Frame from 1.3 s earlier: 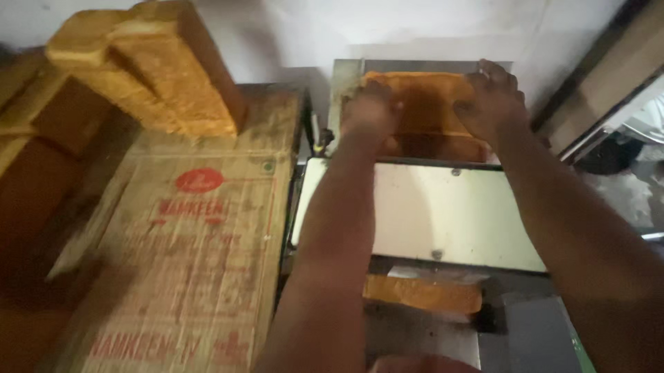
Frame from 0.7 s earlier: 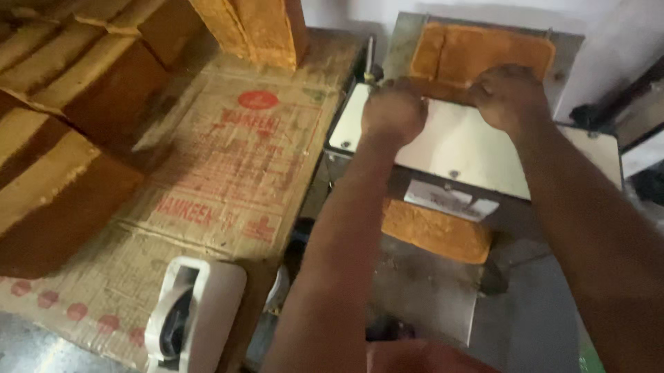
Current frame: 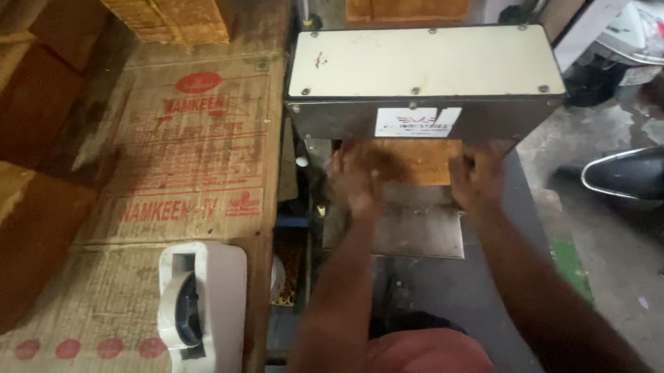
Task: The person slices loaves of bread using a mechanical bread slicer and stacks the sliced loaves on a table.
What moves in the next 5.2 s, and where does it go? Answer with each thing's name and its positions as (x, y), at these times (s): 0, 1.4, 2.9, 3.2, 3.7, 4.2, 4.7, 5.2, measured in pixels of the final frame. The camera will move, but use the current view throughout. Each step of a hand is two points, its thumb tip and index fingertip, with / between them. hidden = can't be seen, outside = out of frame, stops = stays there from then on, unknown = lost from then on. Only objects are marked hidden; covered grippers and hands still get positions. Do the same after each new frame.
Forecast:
golden bread loaf with loose end crust: (410, 163) (399, 178) (400, 181) (400, 181) (398, 182) (398, 183) (396, 199) (357, 151)
left hand: (366, 160)/(347, 150) (365, 174)/(358, 165) (370, 175)/(343, 169) (367, 175)/(343, 166) (367, 176)/(349, 174) (366, 180)/(347, 177) (359, 193)/(349, 194) (270, 203)/(288, 172)
right hand: (455, 155)/(463, 157) (427, 183)/(430, 184) (424, 190)/(427, 186) (423, 189)/(427, 187) (419, 191)/(422, 190) (419, 193)/(421, 186) (423, 207)/(421, 198) (381, 224)/(402, 123)

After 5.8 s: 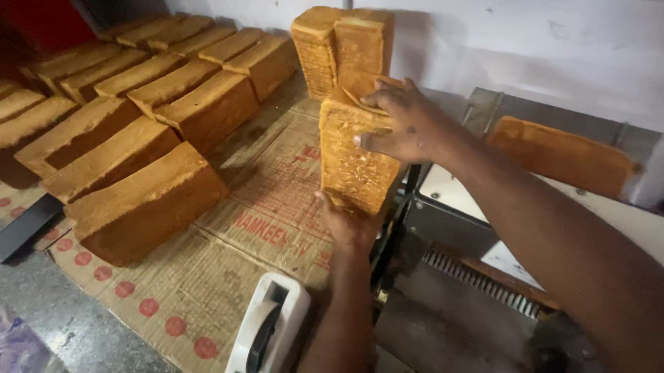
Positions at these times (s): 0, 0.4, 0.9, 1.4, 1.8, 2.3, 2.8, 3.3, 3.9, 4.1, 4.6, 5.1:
golden bread loaf with loose end crust: (358, 150) (341, 148) (349, 150) (406, 100) (416, 72) (421, 76) (420, 72) (423, 78) stops
golden-brown bread loaf: (150, 205) (150, 205) (150, 205) (150, 205) (150, 205) (150, 205) (150, 205) (150, 205) (228, 183) (360, 85) outside (629, 121)
left hand: (315, 191)/(344, 165) (346, 182)/(293, 167) (368, 196)/(342, 193) (416, 148)/(395, 137) (433, 119)/(405, 112) (431, 121)/(413, 116) (424, 125)/(419, 119) (243, 152)/(221, 113) (264, 157)/(233, 110) (373, 108)/(373, 34) (631, 130)/(624, 93) (582, 106)/(563, 105)
right hand: (357, 147)/(368, 102) (344, 152)/(345, 122) (358, 146)/(353, 110) (417, 92)/(414, 75) (425, 56)/(452, 25) (418, 115)/(416, 118) (416, 117)/(418, 122) (438, 119)/(440, 117) (512, 117)/(517, 107) (535, 122)/(528, 115) outside outside

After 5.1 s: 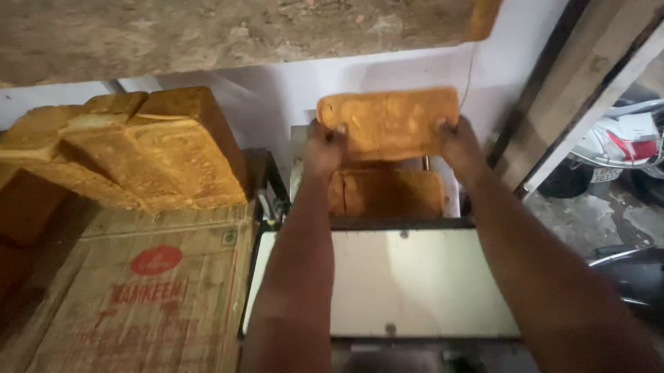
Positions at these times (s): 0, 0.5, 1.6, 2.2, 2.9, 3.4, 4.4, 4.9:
golden-brown bread loaf: (388, 124) (378, 146) (378, 150) (387, 152) (383, 154) (377, 155) (373, 176) (373, 176)
left hand: (342, 128)/(330, 129) (331, 156)/(323, 162) (343, 165)/(338, 130) (366, 163)/(355, 138) (356, 164)/(355, 155) (347, 155)/(321, 121) (373, 198)/(362, 199) (375, 346)/(355, 324)
right hand: (439, 115)/(433, 117) (415, 158)/(424, 161) (411, 169)/(407, 130) (425, 148)/(432, 130) (427, 147)/(428, 135) (407, 164)/(416, 123) (396, 183)/(403, 171) unknown

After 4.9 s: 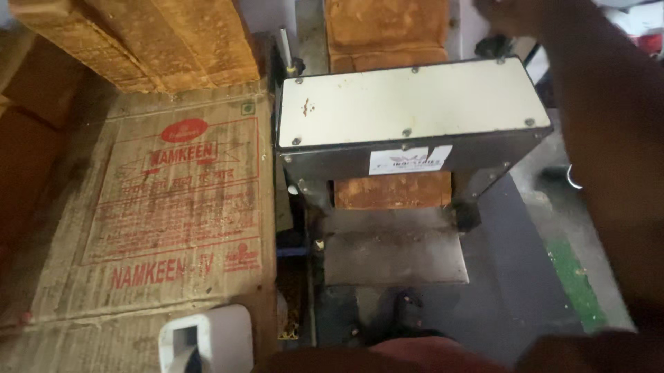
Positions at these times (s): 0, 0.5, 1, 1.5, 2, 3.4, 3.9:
golden-brown bread loaf: (392, 191) (392, 191) (406, 193) (397, 194) (400, 199) (401, 207) (400, 207)
left hand: (395, 176)/(376, 162) (407, 200)/(375, 177) (395, 208)/(349, 190) (380, 201)/(347, 190) (368, 207)/(354, 199) (367, 206)/(352, 194) (371, 214)/(346, 198)

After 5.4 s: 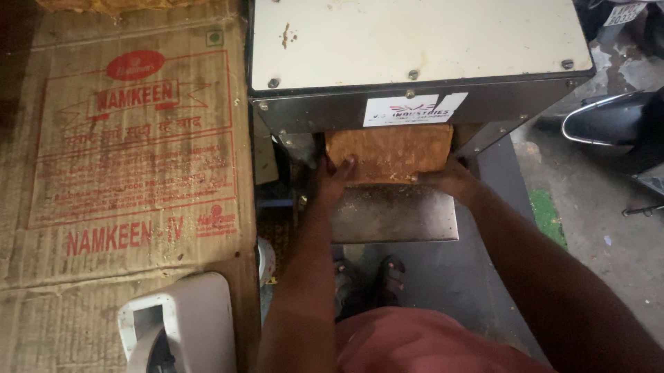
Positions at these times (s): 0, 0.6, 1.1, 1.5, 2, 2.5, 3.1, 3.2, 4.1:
golden-brown bread loaf: (388, 155) (388, 160) (385, 180) (385, 150) (15, 40) outside outside outside outside
left hand: (353, 158)/(328, 157) (358, 162)/(331, 157) (343, 176)/(325, 177) (251, 152)/(277, 129) (49, 151)/(65, 99) (35, 137)/outside (194, 156)/(113, 173) (160, 129)/(100, 155) (77, 13)/(11, 46)
right hand: (414, 178)/(419, 159) (417, 188)/(427, 155) (430, 194)/(431, 176) (473, 247)/(497, 132) (14, 67)/outside outside (28, 147)/outside (59, 152)/outside (123, 77)/(93, 30)

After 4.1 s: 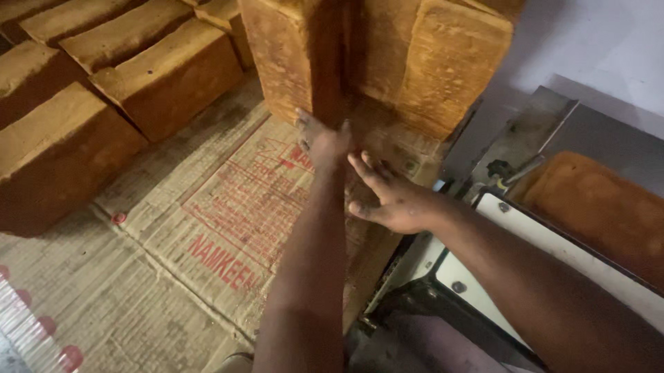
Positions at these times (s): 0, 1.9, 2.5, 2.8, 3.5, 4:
golden-brown bread loaf: (296, 57) hidden (335, 61) stops
golden-brown bread loaf: (57, 161) (365, 128) hidden outside outside outside
left hand: (350, 120)/(295, 111) (99, 38)/outside outside outside (596, 171)/(583, 169) (618, 171)/(630, 121)
right hand: (355, 210)/(360, 156) (404, 242)/(333, 213) outside outside outside outside

